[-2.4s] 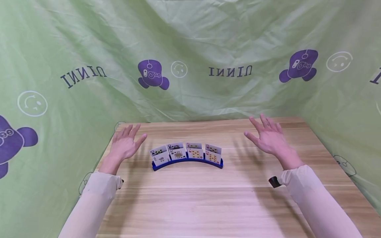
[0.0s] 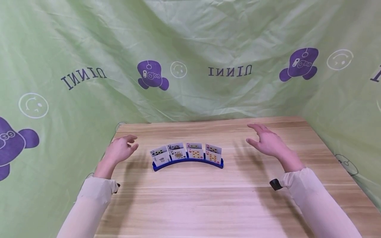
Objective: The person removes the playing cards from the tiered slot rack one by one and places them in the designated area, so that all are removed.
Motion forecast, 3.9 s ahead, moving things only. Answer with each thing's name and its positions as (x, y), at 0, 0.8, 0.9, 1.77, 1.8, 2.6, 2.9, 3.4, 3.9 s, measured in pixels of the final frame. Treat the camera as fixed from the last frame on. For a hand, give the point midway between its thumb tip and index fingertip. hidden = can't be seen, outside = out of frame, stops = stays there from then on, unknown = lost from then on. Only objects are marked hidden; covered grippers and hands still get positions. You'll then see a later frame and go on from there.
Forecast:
left hand: (136, 142) (135, 146) (135, 146) (136, 152) (136, 152) (137, 157) (137, 159) (140, 162) (143, 164)
right hand: (249, 132) (248, 136) (247, 137) (245, 142) (245, 142) (242, 147) (241, 148) (239, 150) (237, 153)

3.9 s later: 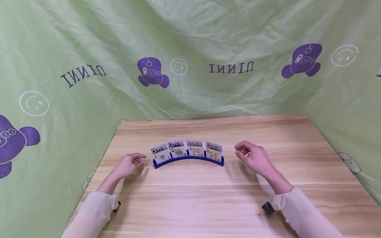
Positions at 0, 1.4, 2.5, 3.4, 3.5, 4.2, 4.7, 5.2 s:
nine of hearts playing card: (214, 155) (214, 155) (214, 155) (214, 155) (214, 155) (215, 155) (220, 159) (227, 163)
left hand: (143, 162) (149, 165) (153, 166) stops
right hand: (237, 151) (229, 157) (226, 156) (222, 156) (222, 156) (223, 155) (227, 154) (233, 153)

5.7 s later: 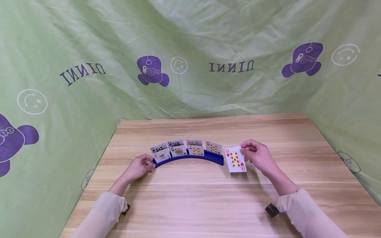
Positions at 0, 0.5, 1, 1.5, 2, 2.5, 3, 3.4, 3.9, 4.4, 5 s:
nine of hearts playing card: (236, 159) (238, 152) (237, 147) (234, 145) (235, 144) (230, 145) stops
right hand: (242, 149) (245, 142) (243, 138) (240, 136) (241, 137) (243, 138) (242, 139) (240, 139) (238, 140) (236, 142) (233, 145)

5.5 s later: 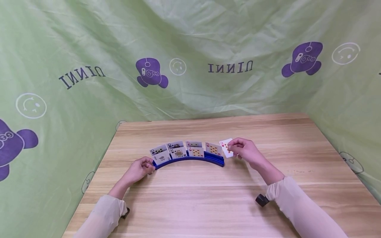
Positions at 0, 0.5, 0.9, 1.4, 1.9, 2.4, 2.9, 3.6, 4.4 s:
eight of hearts playing card: (214, 149) (214, 149) (214, 149) (214, 149) (215, 148) (218, 147) (222, 145) (230, 142) (238, 141)
right hand: (229, 148) (226, 149) (223, 150) (221, 150) (223, 147) (226, 142) (230, 138) (236, 134) (244, 132)

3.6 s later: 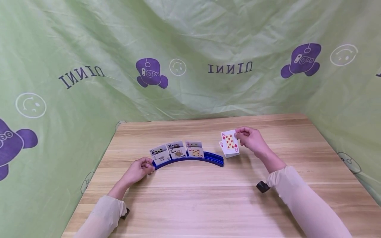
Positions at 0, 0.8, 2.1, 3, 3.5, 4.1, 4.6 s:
eight of hearts playing card: (230, 142) (238, 141) (242, 146) stops
right hand: (236, 134) (244, 133) (251, 138) (249, 138) (246, 138) (240, 139) (235, 142)

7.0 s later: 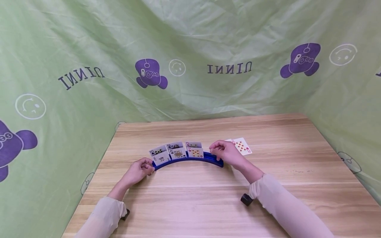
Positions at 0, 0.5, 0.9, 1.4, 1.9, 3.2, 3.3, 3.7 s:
seven of hearts playing card: (195, 153) (195, 153) (195, 153) (196, 153) (198, 152) (214, 148) (216, 148) (222, 145)
right hand: (211, 151) (207, 151) (204, 151) (203, 152) (204, 150) (222, 142) (223, 141) (228, 138)

